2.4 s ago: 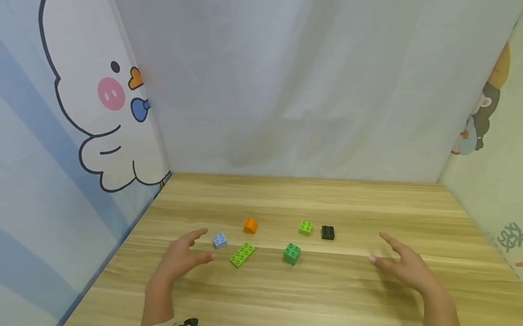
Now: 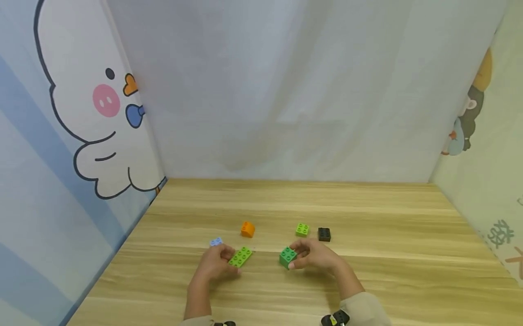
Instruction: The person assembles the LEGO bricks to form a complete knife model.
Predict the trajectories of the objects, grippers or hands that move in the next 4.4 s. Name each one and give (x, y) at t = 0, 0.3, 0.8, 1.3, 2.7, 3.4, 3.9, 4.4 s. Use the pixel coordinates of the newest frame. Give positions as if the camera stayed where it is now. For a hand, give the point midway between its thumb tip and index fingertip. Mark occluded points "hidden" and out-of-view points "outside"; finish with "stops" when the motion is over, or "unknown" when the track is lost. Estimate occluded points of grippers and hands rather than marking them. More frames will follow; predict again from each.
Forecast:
long lime green LEGO plate: (240, 257) (240, 258) (240, 254) (243, 247) (279, 249) (288, 252) stops
left hand: (235, 256) (235, 257) (234, 254) (239, 247) (269, 246) (277, 247) stops

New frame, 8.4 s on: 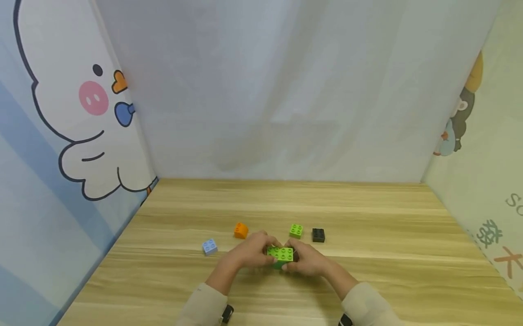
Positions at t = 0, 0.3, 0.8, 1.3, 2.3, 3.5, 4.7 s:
left hand: (273, 249) (273, 249) (273, 249) (272, 249) (258, 242) (220, 239) (208, 239)

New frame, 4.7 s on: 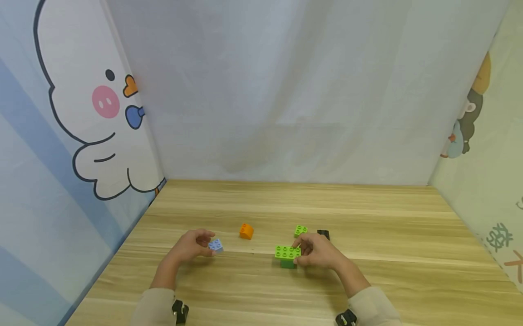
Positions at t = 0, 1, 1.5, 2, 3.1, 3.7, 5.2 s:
light blue square LEGO brick: (215, 245) (216, 244) (222, 243) (228, 240) (248, 239) (260, 240) (283, 245)
left hand: (214, 239) (214, 240) (218, 239) (225, 234) (243, 234) (255, 234) (277, 240)

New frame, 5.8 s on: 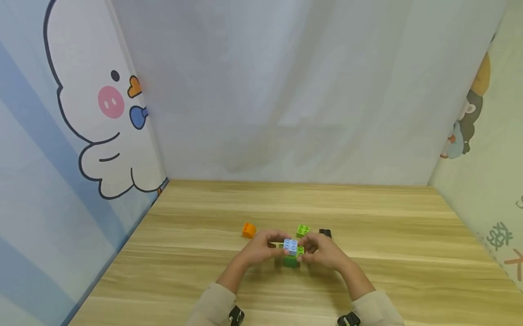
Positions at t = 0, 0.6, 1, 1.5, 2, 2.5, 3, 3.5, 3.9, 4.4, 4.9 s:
right hand: (291, 247) (291, 247) (292, 247) (292, 247) (291, 248) (291, 247) (291, 247) (291, 244) (293, 242) (294, 233) (296, 223)

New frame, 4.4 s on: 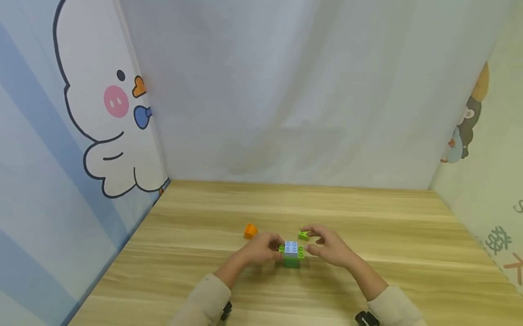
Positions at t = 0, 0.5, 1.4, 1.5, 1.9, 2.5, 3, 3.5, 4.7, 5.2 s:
small lime green square LEGO brick: (303, 235) (303, 235) (303, 235) (305, 231) (303, 233) (304, 231) (303, 233) (301, 232) (294, 241) (293, 243)
right hand: (296, 234) (298, 225) (297, 224) (296, 225) (297, 230) (297, 228) (297, 231) (294, 230) (287, 239) (287, 240)

